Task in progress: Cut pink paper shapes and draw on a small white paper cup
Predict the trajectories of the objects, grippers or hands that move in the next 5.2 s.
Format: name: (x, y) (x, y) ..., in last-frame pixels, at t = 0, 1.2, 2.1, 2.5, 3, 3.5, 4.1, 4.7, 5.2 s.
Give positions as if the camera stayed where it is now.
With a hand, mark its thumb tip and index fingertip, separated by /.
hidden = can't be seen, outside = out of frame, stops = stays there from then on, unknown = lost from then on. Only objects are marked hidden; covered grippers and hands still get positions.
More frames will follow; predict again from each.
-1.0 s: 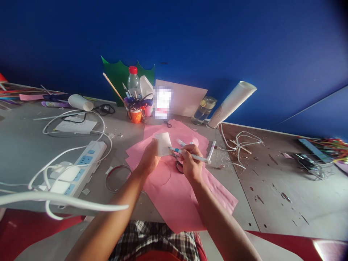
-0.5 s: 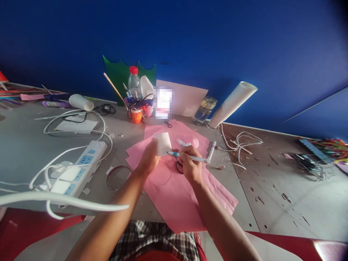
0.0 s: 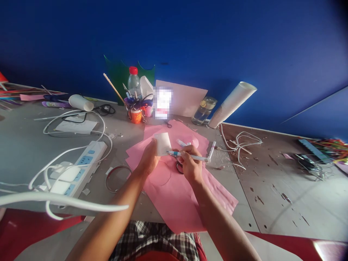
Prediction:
right hand: (182, 151)/(181, 156) (178, 153)/(178, 153) (177, 153)/(177, 154) (176, 156)/(175, 156) (179, 152)/(179, 154) stops

